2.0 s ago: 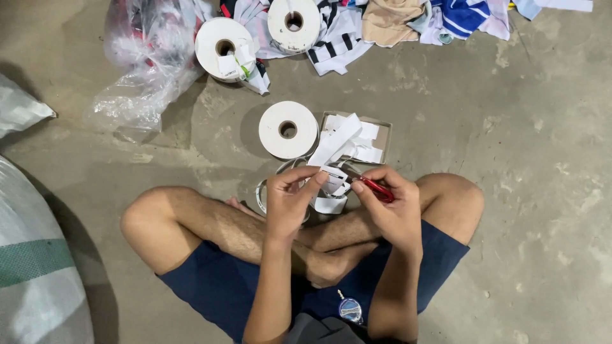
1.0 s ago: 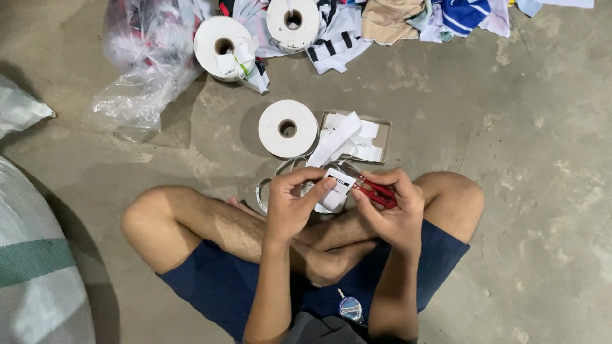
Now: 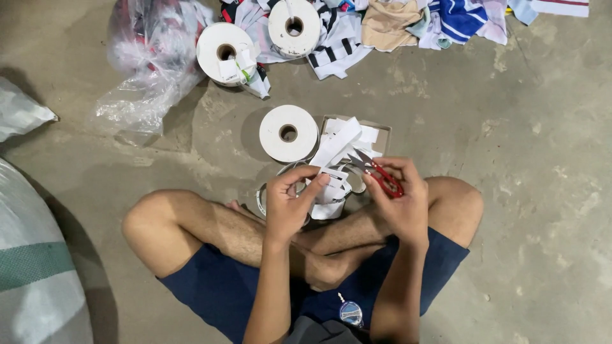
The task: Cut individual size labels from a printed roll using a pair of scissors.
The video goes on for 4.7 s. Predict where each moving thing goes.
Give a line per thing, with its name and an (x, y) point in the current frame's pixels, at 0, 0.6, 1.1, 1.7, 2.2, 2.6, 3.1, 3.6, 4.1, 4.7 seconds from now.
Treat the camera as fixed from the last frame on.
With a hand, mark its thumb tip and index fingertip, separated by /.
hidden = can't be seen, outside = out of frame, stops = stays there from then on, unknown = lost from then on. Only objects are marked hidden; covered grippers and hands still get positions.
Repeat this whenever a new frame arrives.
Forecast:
red-handled thread snips: (378, 173) (365, 170) (331, 172) (343, 168) (346, 168) (354, 169) (340, 174) (345, 178) hidden hidden
long white printed label strip: (330, 188) (304, 189) (290, 193) (322, 183) (325, 185) (326, 190) (315, 200) (310, 196) (321, 197) (323, 192)
left hand: (328, 177)/(325, 171) (268, 160)/(276, 169) (266, 159)/(270, 161) (334, 185)/(329, 188) (335, 184)/(332, 188) (333, 201)/(329, 204) (311, 214)/(308, 219) (312, 170)/(314, 175) (326, 176)/(319, 188) (330, 178)/(327, 176)
right hand: (363, 174)/(376, 160) (369, 170)/(366, 173) (337, 171)/(332, 173) (349, 166)/(340, 173) (350, 168)/(340, 175) (358, 170)/(349, 177) (344, 171)/(337, 178) (348, 178)/(347, 180) (334, 180)/(332, 178) (346, 168)/(351, 167)

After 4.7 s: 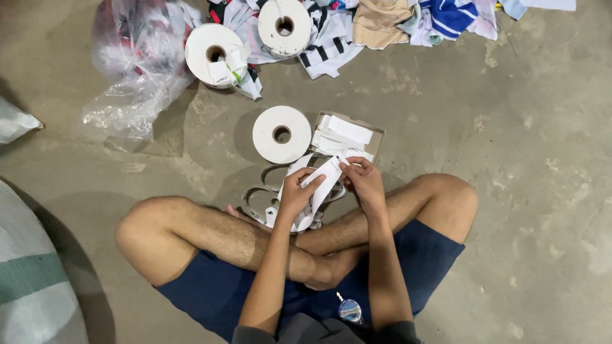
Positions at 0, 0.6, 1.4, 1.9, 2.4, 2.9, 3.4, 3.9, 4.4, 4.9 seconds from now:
long white printed label strip: (318, 189) (318, 179) (321, 178) (321, 179) (320, 178) (321, 179) (323, 180) (328, 183) (327, 174) (332, 175)
cut white label piece: (331, 168) (337, 107) (348, 124) stops
left hand: (324, 175)/(321, 172) (318, 174)/(316, 171) (318, 176)/(318, 172) (318, 175)/(319, 172) (318, 174)/(319, 171) (318, 174)/(318, 171) (320, 173)/(321, 171) (334, 180)/(330, 172) (322, 157)/(331, 150) (327, 172)/(333, 156)
right hand: (340, 164)/(344, 163) (353, 119)/(356, 116) (357, 137)/(361, 135) (348, 145)/(349, 139) (350, 140)/(350, 137) (343, 150)/(347, 148) (345, 150)/(340, 152) (352, 178)/(346, 169) (346, 179)/(334, 182) (336, 174)/(345, 160)

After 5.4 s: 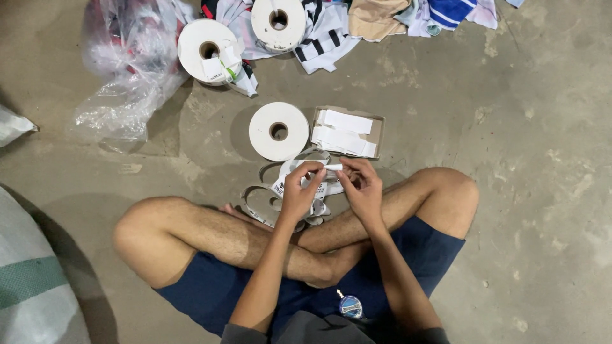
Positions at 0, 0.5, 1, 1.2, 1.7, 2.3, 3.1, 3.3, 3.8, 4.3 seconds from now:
long white printed label strip: (330, 176) (349, 173) (347, 202) (345, 200) (339, 196) (343, 199) (339, 195) (338, 195) (342, 192) (326, 187)
left hand: (326, 171)/(326, 167) (349, 173)/(346, 165) (345, 204)/(345, 194) (345, 203)/(344, 195) (338, 195)/(336, 190) (341, 201)/(338, 195) (339, 193)/(338, 190) (335, 190)/(338, 188) (331, 188)/(334, 184) (313, 173)/(322, 172)
right hand: (336, 172)/(343, 159) (356, 176)/(362, 170) (355, 200)/(355, 197) (354, 198)/(354, 196) (349, 195)/(347, 193) (356, 192)/(352, 193) (350, 187)/(348, 188) (355, 186)/(349, 186) (352, 190)/(353, 178) (340, 175)/(336, 175)

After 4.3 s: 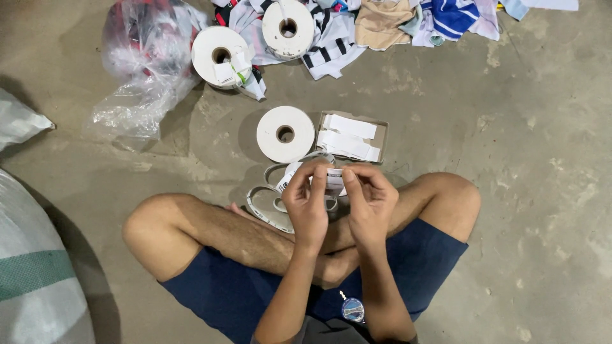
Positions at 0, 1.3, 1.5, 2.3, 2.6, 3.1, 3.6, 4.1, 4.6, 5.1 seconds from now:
long white printed label strip: (334, 181) (320, 180) (320, 183) (321, 179) (321, 182) (328, 180) (327, 184) (331, 186) (322, 193) (324, 195)
left hand: (322, 167)/(330, 166) (318, 167)/(316, 165) (321, 166)/(320, 162) (327, 162)/(327, 156) (326, 162)/(325, 159) (318, 157)/(329, 161) (324, 145)/(327, 152) (330, 152)/(332, 160) (327, 166)/(331, 172) (333, 168)/(337, 173)
right hand: (347, 170)/(343, 170) (325, 167)/(327, 163) (327, 165)/(329, 163) (329, 162)/(331, 160) (330, 161)/(331, 159) (381, 150)/(331, 163) (335, 172)/(317, 188) (334, 173)/(314, 188) (327, 166)/(306, 177) (332, 169)/(321, 188)

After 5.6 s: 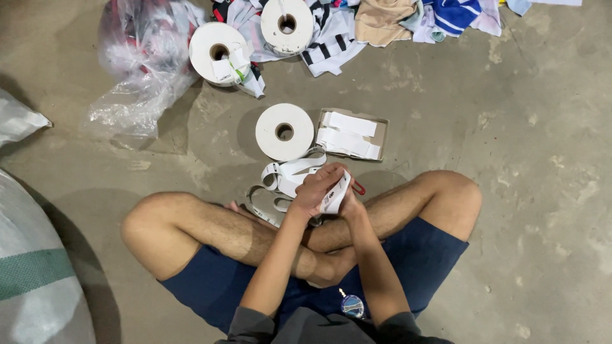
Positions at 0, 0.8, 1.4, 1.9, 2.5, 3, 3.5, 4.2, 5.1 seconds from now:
red-handled thread snips: (358, 186) (358, 186) (358, 186) (358, 186) (358, 186) (365, 186) (372, 186) (378, 189) (379, 199)
long white printed label strip: (335, 194) (348, 174) (355, 195) (348, 181) (309, 172) (309, 173) (292, 170) (327, 178) (331, 192)
left hand: (343, 168)/(348, 170) (350, 172)/(352, 165) (346, 190)/(352, 188) (340, 175)/(348, 175) (296, 156)/(304, 150) (294, 158)/(300, 151) (274, 156)/(279, 150) (321, 169)/(325, 162) (342, 188)/(339, 181)
right hand: (335, 163)/(326, 175) (351, 171)/(357, 168) (367, 191)/(365, 191) (358, 175)/(356, 174) (365, 157)/(365, 160) (354, 192)/(356, 181) (364, 192)/(373, 186) (362, 180)/(365, 175) (356, 194)/(370, 183)

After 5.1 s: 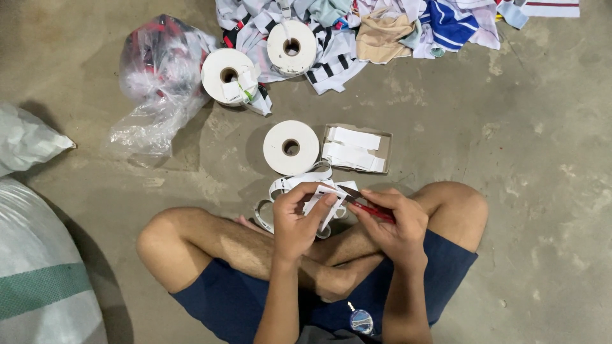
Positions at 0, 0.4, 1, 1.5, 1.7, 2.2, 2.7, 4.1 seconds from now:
red-handled thread snips: (370, 206) (369, 204) (366, 210) (365, 214) (364, 214) (367, 214) (366, 212) (388, 198)
long white printed label strip: (325, 201) (326, 200) (334, 205) (332, 209) (332, 211) (332, 212) (330, 210) (309, 194)
left hand: (335, 197)/(333, 190) (335, 195)/(333, 190) (341, 205)/(338, 201) (340, 206)/(339, 203) (342, 209)/(340, 205) (343, 208)/(339, 204) (339, 207)/(333, 199) (317, 185)/(312, 186)
right hand: (350, 203)/(362, 192) (353, 202)/(364, 196) (359, 209)/(370, 206) (359, 211)/(368, 211) (359, 213)/(370, 210) (361, 212)/(370, 210) (360, 210)/(368, 210) (374, 196)/(396, 173)

